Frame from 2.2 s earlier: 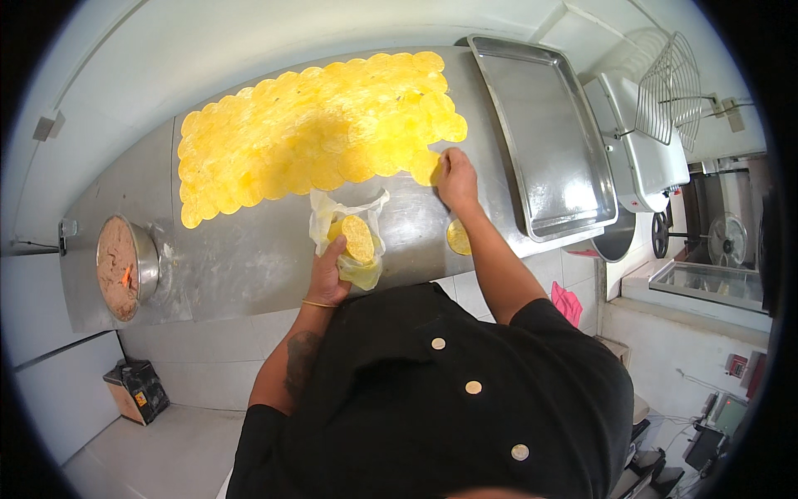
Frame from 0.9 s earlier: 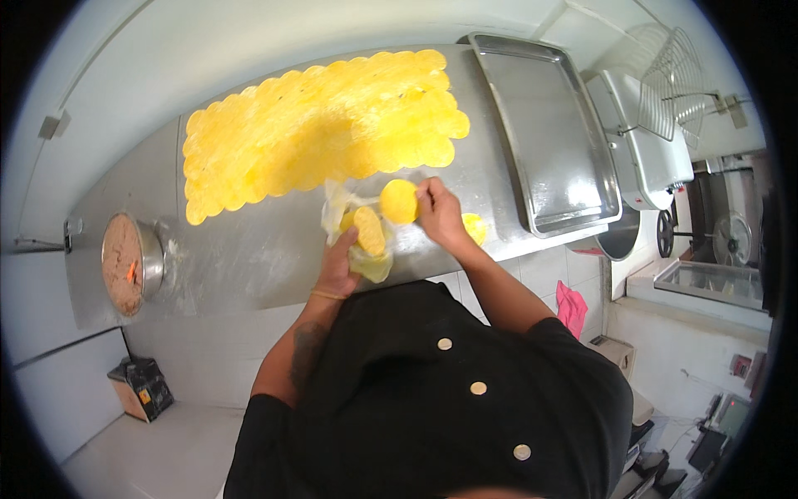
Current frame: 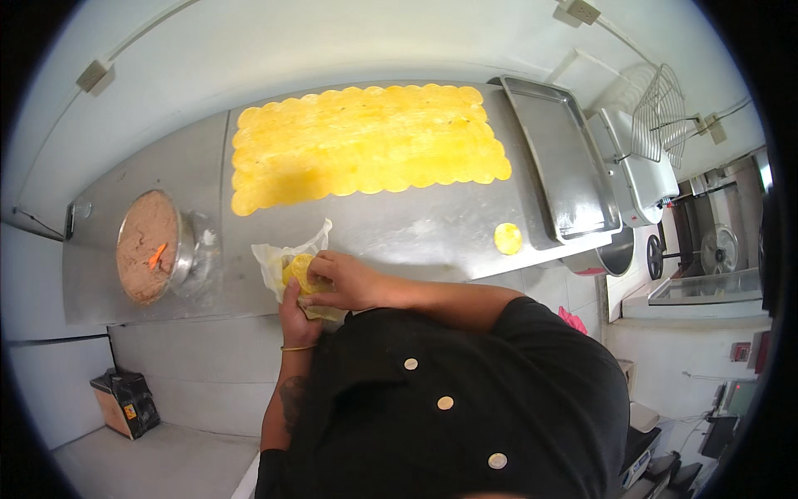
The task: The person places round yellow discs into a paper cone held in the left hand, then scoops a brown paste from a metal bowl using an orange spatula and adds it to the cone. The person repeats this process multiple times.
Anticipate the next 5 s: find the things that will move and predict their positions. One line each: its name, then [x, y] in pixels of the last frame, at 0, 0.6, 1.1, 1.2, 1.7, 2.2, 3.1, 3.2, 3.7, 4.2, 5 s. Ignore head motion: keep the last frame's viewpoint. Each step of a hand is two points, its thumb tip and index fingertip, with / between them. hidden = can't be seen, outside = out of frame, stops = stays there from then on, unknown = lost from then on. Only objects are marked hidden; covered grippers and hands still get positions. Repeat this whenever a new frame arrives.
plastic bag with stack of yellow wrappers: [299, 274] [247, 302] [238, 303] [237, 309] [238, 311] [248, 289] [251, 311] [252, 306] [251, 289] [258, 295] [269, 272]
round yellow wrapper: hidden hidden [248, 285] [253, 259] [246, 227] stops
round yellow wrapper: hidden hidden hidden hidden hidden hidden hidden hidden hidden [293, 236] [288, 214]
left hand: [288, 280]/[303, 263] [234, 303]/[250, 289] [233, 306]/[235, 288] [232, 312]/[233, 293] [230, 313]/[236, 297] [235, 288]/[248, 273] [239, 312]/[245, 297] [241, 306]/[246, 292] [243, 289]/[250, 272] [252, 296]/[258, 280] [265, 275]/[267, 254]
right hand: [310, 301]/[316, 279] [249, 321]/[253, 310] [254, 269]/[258, 266] [260, 244]/[263, 241] [237, 287]/[242, 273] [244, 309]/[248, 301] [269, 211]/[272, 202] [252, 266]/[258, 251] [246, 308]/[253, 304] [304, 223]/[307, 222] [260, 293]/[272, 281]

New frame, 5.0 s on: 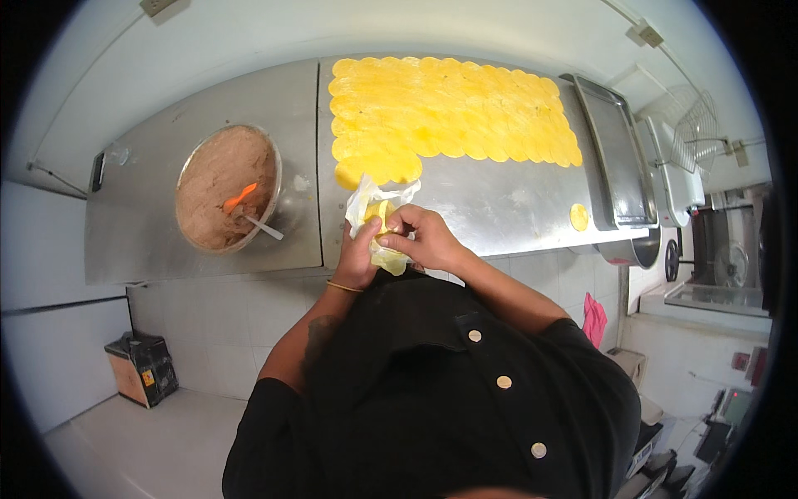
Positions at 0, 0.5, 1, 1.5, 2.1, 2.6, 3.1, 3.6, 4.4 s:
plastic bag with stack of yellow wrappers: [380, 222] [387, 234] [386, 234] [392, 224] [413, 212] [424, 208] [430, 210] [424, 225] [422, 223]
round yellow wrapper: hidden [418, 205] [429, 163] stops
round yellow wrapper: hidden hidden hidden hidden hidden hidden [437, 207] [447, 176] [455, 164]
left hand: [379, 225]/[376, 204] [380, 230]/[385, 216] [383, 236]/[377, 215] [387, 223]/[386, 206] [417, 213]/[403, 189] [425, 206]/[407, 191] [431, 212]/[417, 192] [416, 222]/[419, 207] [424, 227]/[413, 206]
right hand: [382, 241]/[393, 230] [431, 191]/[431, 192] [410, 192]/[417, 178] [400, 242]/[405, 232] [432, 229]/[432, 226] [446, 220]/[446, 220] [447, 215]/[445, 216] [458, 168]/[460, 168] [435, 237]/[438, 230]

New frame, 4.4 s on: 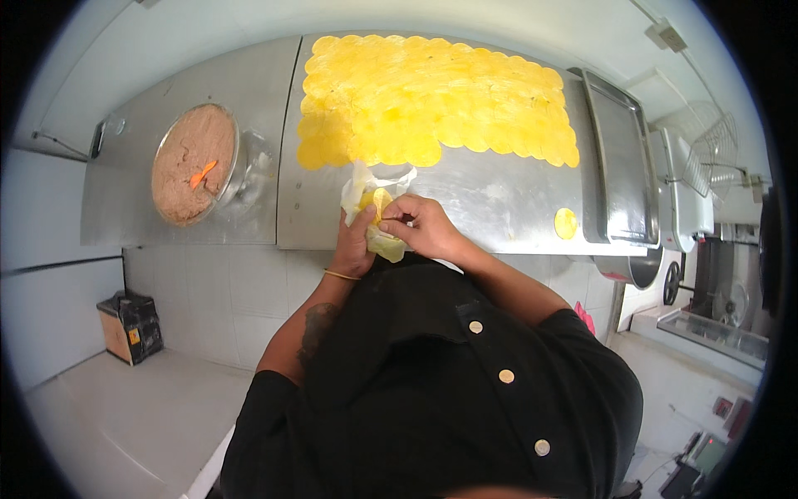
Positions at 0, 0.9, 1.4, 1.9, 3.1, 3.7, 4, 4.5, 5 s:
plastic bag with stack of yellow wrappers: [377, 210] [413, 207] [409, 215] [400, 204] [418, 206] [438, 215] [453, 217] [448, 218] [457, 211]
round yellow wrapper: hidden [420, 204] [442, 166] [451, 153] [451, 153] [451, 153] [451, 153] hidden hidden
round yellow wrapper: hidden hidden hidden hidden hidden [442, 211] [468, 199] [499, 160] [499, 160]
left hand: [377, 214]/[370, 191] [409, 206]/[406, 183] [397, 211]/[409, 196] [400, 208]/[394, 185] [417, 208]/[410, 186] [437, 210]/[432, 187] [449, 212]/[447, 192] [443, 218]/[436, 198] [458, 213]/[453, 191]
right hand: [384, 227]/[390, 220] [425, 212]/[420, 214] [452, 154]/[456, 157] [413, 208]/[422, 203] [424, 225]/[431, 213] [448, 222]/[446, 226] [487, 185]/[487, 188] [497, 155]/[505, 149] [468, 226]/[471, 226]

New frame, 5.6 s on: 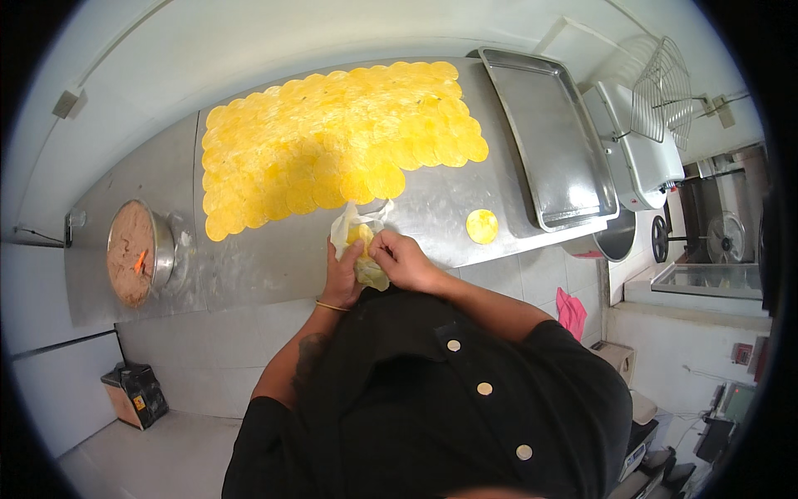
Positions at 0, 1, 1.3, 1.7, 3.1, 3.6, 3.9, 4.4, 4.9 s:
plastic bag with stack of yellow wrappers: [362, 243] [363, 250] [350, 239] [347, 247] [381, 236] [395, 232] [402, 233] [401, 238] [402, 224]
round yellow wrapper: [367, 240] [419, 176] [414, 178] [414, 178] [414, 178] [414, 178] hidden hidden hidden
round yellow wrapper: hidden hidden hidden [352, 242] [438, 177] stops
round yellow wrapper: hidden hidden hidden hidden hidden [402, 229] [417, 225] [459, 175] [462, 175]
left hand: [360, 243]/[352, 223] [358, 253]/[348, 232] [348, 244]/[339, 225] [344, 246]/[336, 221] [385, 246]/[373, 219] [393, 229]/[384, 207] [400, 229]/[390, 209] [396, 235]/[387, 217] [402, 224]/[390, 203]
right hand: [370, 253]/[373, 250] [412, 175]/[418, 164] [359, 260]/[366, 249] [357, 259]/[361, 258] [386, 256]/[394, 245] [404, 245]/[408, 244] [431, 208]/[433, 210] [467, 165]/[471, 156] [412, 239]/[416, 233]

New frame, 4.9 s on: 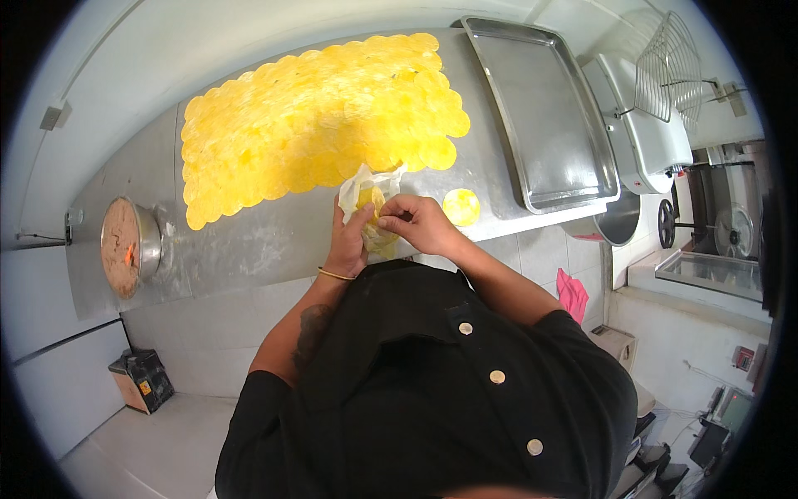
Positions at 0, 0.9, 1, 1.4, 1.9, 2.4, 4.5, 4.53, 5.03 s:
plastic bag with stack of yellow wrappers: [372, 206] [335, 237] [319, 241] [224, 286] [199, 296] [200, 299] [201, 296] [200, 295] [215, 286]
round yellow wrapper: hidden hidden hidden hidden hidden [218, 275] [200, 240] stops
left hand: [370, 206]/[360, 184] [325, 236]/[323, 217] [309, 242]/[306, 223] [224, 291]/[213, 271] [193, 298]/[188, 280] [196, 301]/[193, 284] [197, 300]/[190, 282] [196, 299]/[190, 281] [206, 286]/[210, 267]
right hand: [380, 222]/[385, 216] [453, 141]/[459, 137] [386, 182]/[396, 177] [229, 299]/[237, 292] [200, 307]/[205, 303] [210, 261]/[216, 260] [206, 277]/[213, 265] [202, 299]/[210, 287] [213, 298]/[216, 296]

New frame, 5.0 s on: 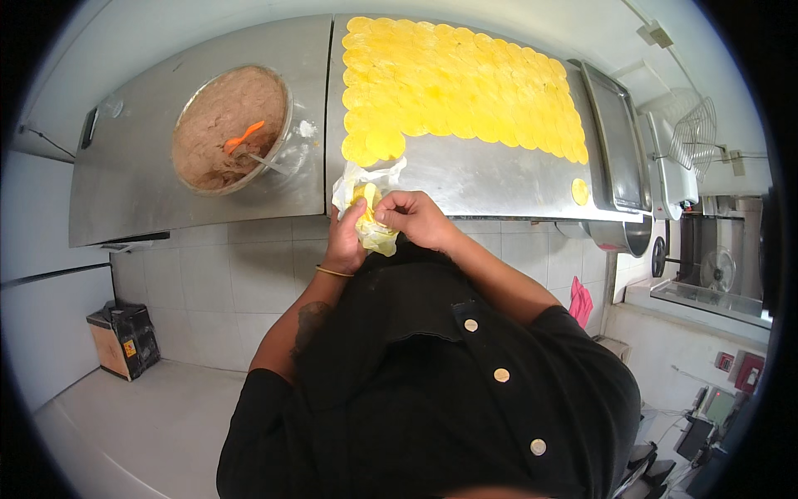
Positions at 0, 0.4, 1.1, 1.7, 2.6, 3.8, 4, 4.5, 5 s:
plastic bag with stack of yellow wrappers: [369, 206] [370, 215] [387, 202] [387, 216] [421, 195] [419, 195] [426, 196] [447, 195] [430, 213]
round yellow wrapper: [373, 200] [404, 168] [415, 146] [415, 146] [415, 146] hidden hidden hidden hidden
round yellow wrapper: hidden hidden hidden [431, 165] [441, 144] [441, 144] [441, 144] hidden hidden
round yellow wrapper: hidden hidden hidden hidden hidden hidden [433, 193] [453, 193] [478, 152]
left hand: [362, 201]/[364, 184] [365, 216]/[361, 194] [382, 204]/[374, 184] [374, 207]/[386, 198] [419, 194]/[404, 173] [412, 189]/[418, 175] [420, 190]/[423, 174] [450, 200]/[441, 174] [423, 212]/[419, 196]
right hand: [378, 217]/[376, 216] [414, 156]/[418, 156] [400, 217]/[403, 211] [446, 157]/[447, 157] [433, 204]/[433, 200] [430, 207]/[431, 202] [441, 208]/[441, 207] [462, 194]/[462, 198] [486, 138]/[489, 138]

